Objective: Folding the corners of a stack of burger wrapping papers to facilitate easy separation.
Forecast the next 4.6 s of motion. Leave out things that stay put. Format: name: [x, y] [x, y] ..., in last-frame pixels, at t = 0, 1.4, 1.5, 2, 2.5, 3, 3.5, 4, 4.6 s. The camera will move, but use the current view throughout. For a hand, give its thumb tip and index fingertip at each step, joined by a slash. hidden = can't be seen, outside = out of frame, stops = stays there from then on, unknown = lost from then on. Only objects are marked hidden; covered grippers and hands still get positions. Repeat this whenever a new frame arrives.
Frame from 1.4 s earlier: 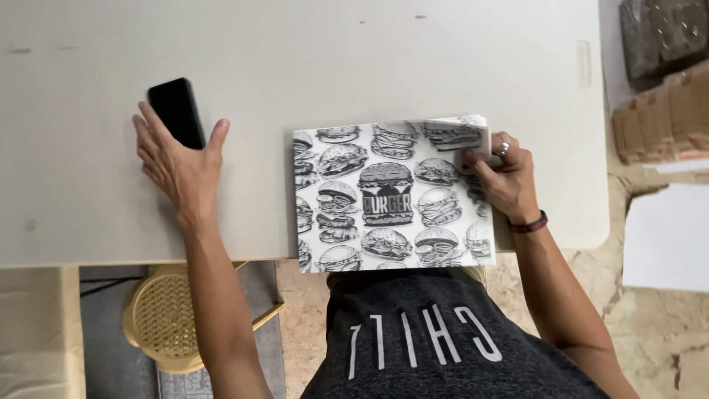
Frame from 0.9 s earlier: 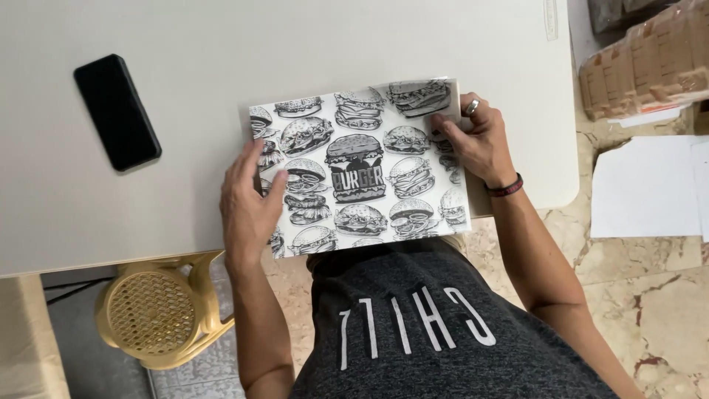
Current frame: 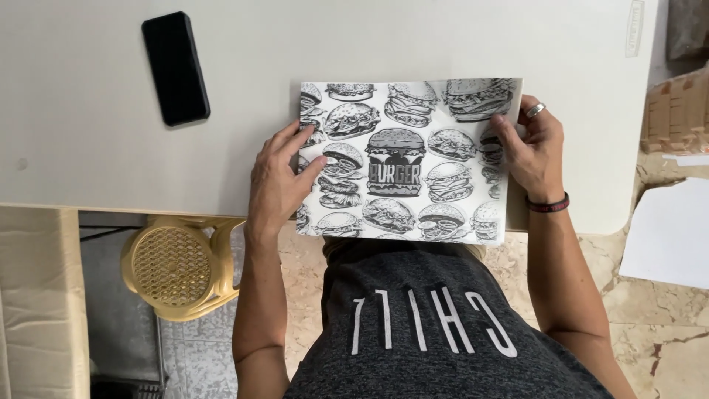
left hand: [325, 159]/[313, 127] [448, 96]/[427, 118] [450, 94]/[429, 117] [450, 93]/[430, 120] [448, 97]/[434, 101] [451, 100]/[423, 117] [450, 92]/[431, 114] [448, 104]/[423, 118] [452, 105]/[423, 119]
right hand: [491, 116]/[495, 100] [513, 110]/[486, 97] [514, 114]/[481, 101] [528, 104]/[498, 91] [550, 105]/[509, 83] [517, 109]/[484, 96] [528, 102]/[497, 91] [504, 115]/[487, 93] [517, 107]/[492, 94]

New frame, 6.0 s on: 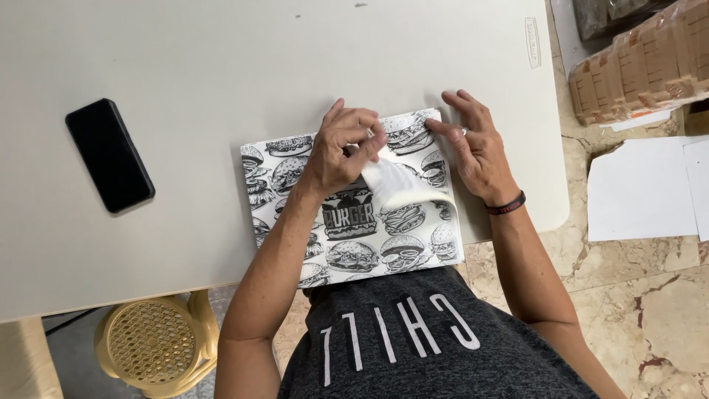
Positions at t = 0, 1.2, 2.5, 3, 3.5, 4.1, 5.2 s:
left hand: [390, 141]/[376, 162] [388, 146]/[372, 159] [386, 146]/[370, 159] [388, 142]/[367, 163] [391, 151]/[376, 145] [390, 145]/[372, 161] [395, 146]/[379, 138]
right hand: [453, 130]/[425, 124] [447, 144]/[419, 122] [439, 147]/[413, 130] [453, 132]/[427, 125] [471, 129]/[435, 114] [442, 139]/[419, 126] [468, 127]/[433, 116]

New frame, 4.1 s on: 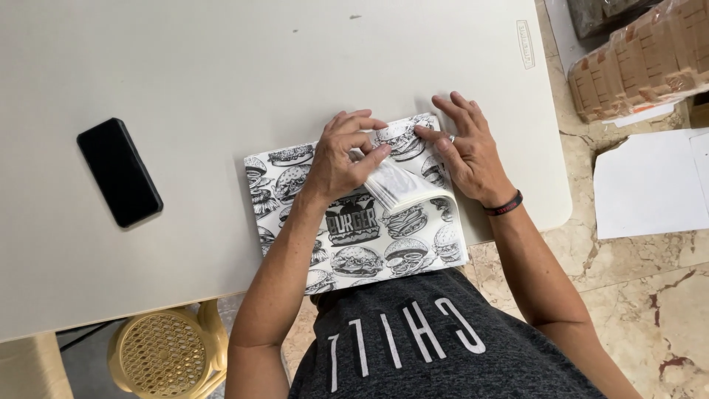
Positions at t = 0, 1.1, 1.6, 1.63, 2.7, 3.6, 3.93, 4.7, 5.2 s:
batch of burger-print wrapping papers: [356, 206] [353, 207] [353, 206] [353, 206] [355, 207] [356, 211] [356, 215] [369, 202] [370, 191]
left hand: [388, 148]/[371, 165] [393, 149]/[378, 142] [390, 148]/[370, 163] [390, 148]/[371, 158] [382, 136]/[368, 160] [307, 173]/[293, 131] [277, 239]/[246, 214] [245, 254]/[248, 241] [270, 223]/[268, 205]
right hand: [439, 141]/[416, 129] [463, 127]/[429, 118] [440, 139]/[414, 125] [444, 137]/[417, 122] [458, 127]/[426, 126] [428, 159]/[427, 152] [438, 164]/[430, 157] [529, 173]/[534, 161] [475, 168]/[476, 157]

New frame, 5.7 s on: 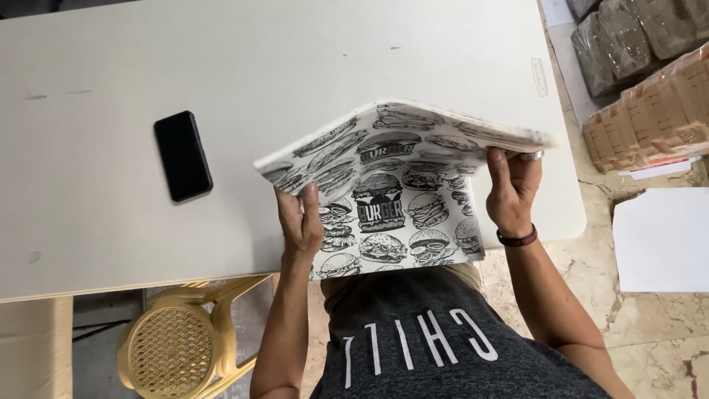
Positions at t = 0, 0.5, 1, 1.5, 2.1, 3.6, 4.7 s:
batch of burger-print wrapping papers: [393, 144] [373, 25] [371, 12] [365, 19] [370, 20] [371, 12] [375, 25]
left hand: [314, 186]/[294, 160] [298, 47]/[298, 37] [308, 40]/[286, 23] [288, 67]/[302, 53] [292, 61]/[302, 58] [313, 106]/[308, 91] [309, 163]/[300, 140]
right hand: [495, 151]/[503, 128] outside [440, 7]/[437, 4] [447, 22]/[440, 17] [451, 12]/[447, 9] [442, 86]/[447, 71] [483, 84]/[495, 65]

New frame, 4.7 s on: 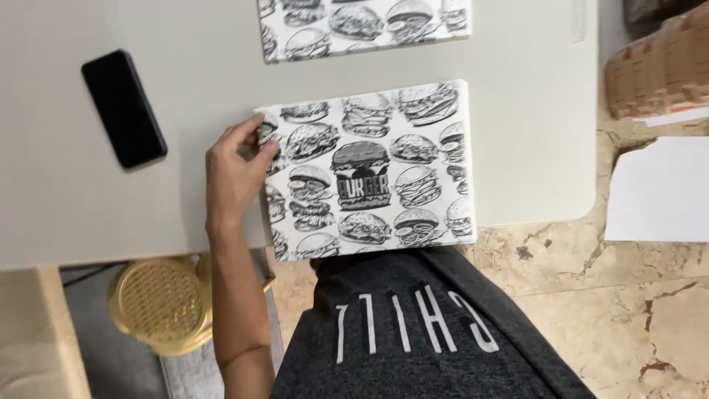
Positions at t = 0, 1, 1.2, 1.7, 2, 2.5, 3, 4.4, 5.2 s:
left hand: [276, 148]/[262, 119] [392, 124]/[375, 91] [415, 102]/[404, 92] [407, 103]/[408, 97] [402, 93]/[402, 108] [409, 111]/[404, 110] [404, 121]/[407, 107] [406, 116]/[398, 131] [406, 127]/[400, 128]
right hand: [496, 47]/[516, 18] [471, 128]/[462, 86] [439, 134]/[444, 95] [445, 134]/[435, 100] [492, 117]/[461, 83] [459, 122]/[437, 104] [483, 126]/[457, 85] [461, 128]/[438, 110] [471, 119]/[445, 100]

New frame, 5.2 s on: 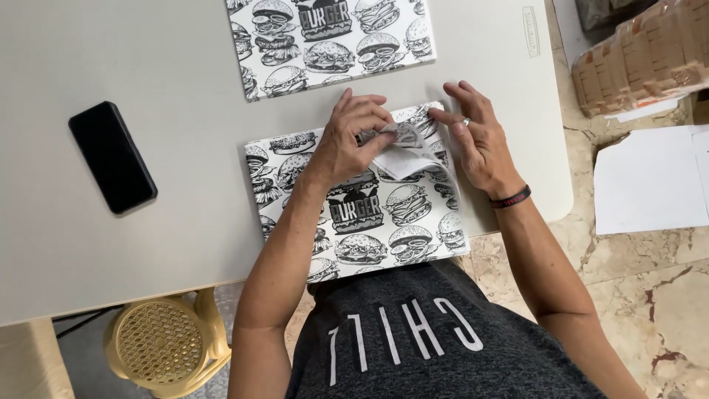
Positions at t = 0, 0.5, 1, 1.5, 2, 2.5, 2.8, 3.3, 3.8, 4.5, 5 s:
left hand: [395, 138]/[390, 139] [400, 138]/[398, 128] [397, 141]/[393, 138] [404, 138]/[392, 131] [401, 124]/[379, 147] [399, 136]/[396, 116] [382, 121]/[372, 152] [394, 127]/[388, 105] [402, 133]/[378, 144] [401, 134]/[376, 145] [398, 123]/[379, 153]
right hand: [456, 124]/[430, 109] [449, 137]/[421, 117] [467, 127]/[435, 103] [449, 135]/[421, 115] [454, 126]/[429, 110] [466, 126]/[438, 99] [458, 125]/[430, 112] [466, 126]/[436, 103] [449, 134]/[423, 115] [450, 131]/[424, 115] [463, 125]/[431, 113]

